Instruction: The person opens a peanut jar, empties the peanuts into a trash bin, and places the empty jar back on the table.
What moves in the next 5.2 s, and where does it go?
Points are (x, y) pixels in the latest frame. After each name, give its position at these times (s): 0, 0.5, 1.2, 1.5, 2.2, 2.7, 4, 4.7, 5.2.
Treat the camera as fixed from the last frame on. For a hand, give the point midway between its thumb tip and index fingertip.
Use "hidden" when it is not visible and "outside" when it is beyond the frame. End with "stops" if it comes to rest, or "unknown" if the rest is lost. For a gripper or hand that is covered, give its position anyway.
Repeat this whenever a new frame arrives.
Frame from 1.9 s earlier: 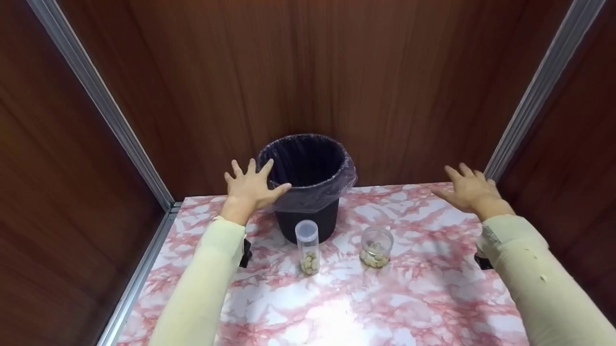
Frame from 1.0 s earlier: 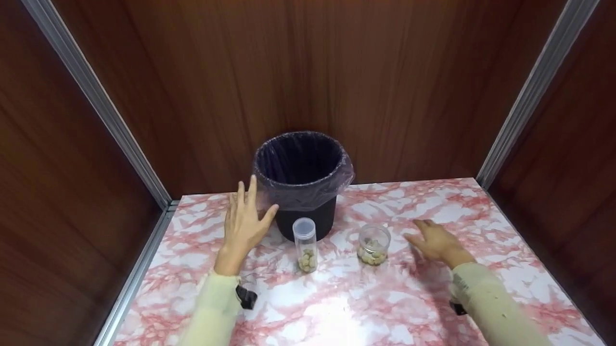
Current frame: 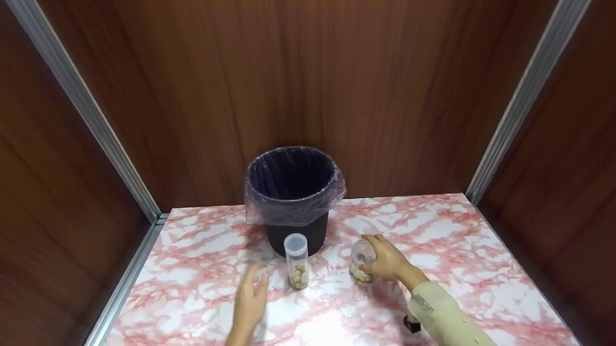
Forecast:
short wide clear jar: (363, 265) (364, 272) (349, 287) (341, 293) (339, 297) (338, 297) (334, 304) (333, 307) (328, 311)
wide clear lid: (365, 251) (365, 257) (366, 275) (360, 281) (357, 287) (357, 285) (428, 268) (436, 272) (435, 269)
left hand: (269, 265) (304, 297) (333, 283) (337, 283) (335, 287) (334, 287) (328, 295) (328, 296) (322, 300)
right hand: (365, 248) (366, 256) (360, 268) (357, 276) (359, 285) (352, 273) (427, 259) (432, 259) (359, 195)

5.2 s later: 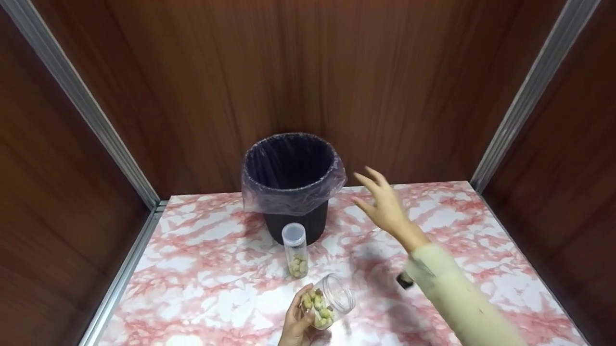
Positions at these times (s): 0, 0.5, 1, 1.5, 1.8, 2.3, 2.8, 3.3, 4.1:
short wide clear jar: (326, 301) (299, 292) (257, 224) (269, 162) (269, 158) (270, 159) (271, 161) (272, 159) (256, 152)
left hand: (320, 290) (291, 283) (246, 216) (258, 154) (268, 146) (273, 147) (274, 147) (274, 147) (259, 151)
right hand: (359, 184) (324, 177) (324, 176) (323, 177) (323, 177) (323, 177) (323, 177) (323, 176) (363, 192)

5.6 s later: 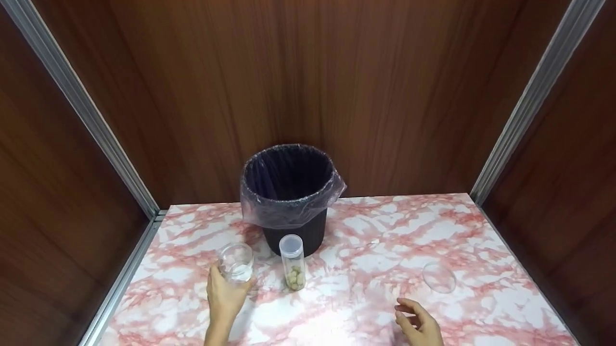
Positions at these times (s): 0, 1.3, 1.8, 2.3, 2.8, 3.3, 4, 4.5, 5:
short wide clear jar: (236, 264) (245, 279) stops
tall narrow clear jar: (294, 265) (294, 265) (293, 269) (294, 270) (300, 278) (319, 291) (328, 295) (332, 300) (335, 306)
small translucent white lid: (291, 244) (291, 244) (289, 245) (292, 248) (304, 255) (352, 270) (364, 283) (369, 293) (374, 299)
left hand: (243, 267) (262, 323) unknown
right hand: (400, 302) (326, 253) (291, 240) (295, 244) (306, 253) (345, 263) (371, 270) (366, 283) (371, 285)

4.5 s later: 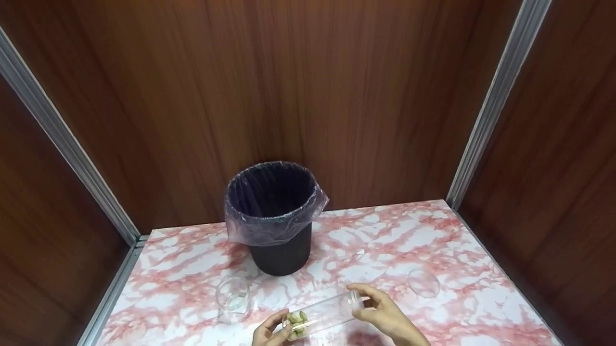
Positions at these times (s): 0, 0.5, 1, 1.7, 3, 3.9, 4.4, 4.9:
tall narrow clear jar: (321, 314) (325, 319) (325, 326) (318, 326) (309, 325) (284, 319) (249, 274) (232, 220)
small translucent white lid: (356, 303) (362, 308) (364, 315) (423, 315) hidden (439, 316) stops
left hand: (295, 311) (294, 315) (293, 322) (288, 322) (280, 328) (256, 329) (223, 293) (210, 236)
right hand: (354, 293) (358, 295) (360, 310) (419, 308) (389, 267) (300, 207) stops

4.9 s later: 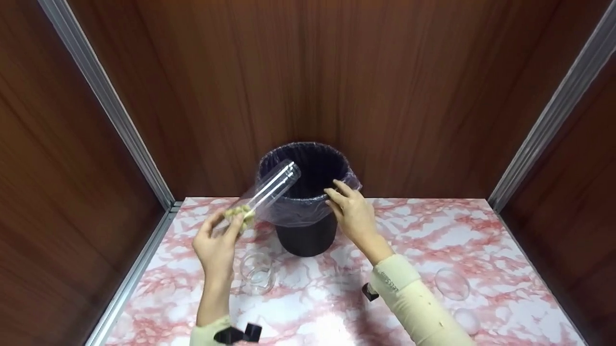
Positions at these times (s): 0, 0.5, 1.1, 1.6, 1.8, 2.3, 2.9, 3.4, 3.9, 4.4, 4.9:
tall narrow clear jar: (262, 197) (263, 187) (265, 187) (267, 186) (267, 186) (267, 184) (267, 185) (262, 178) (259, 178) (261, 211) hidden
left hand: (239, 211) (244, 190) (249, 185) (250, 184) (250, 184) (252, 180) (254, 180) (248, 181) (245, 186) (265, 233) unknown

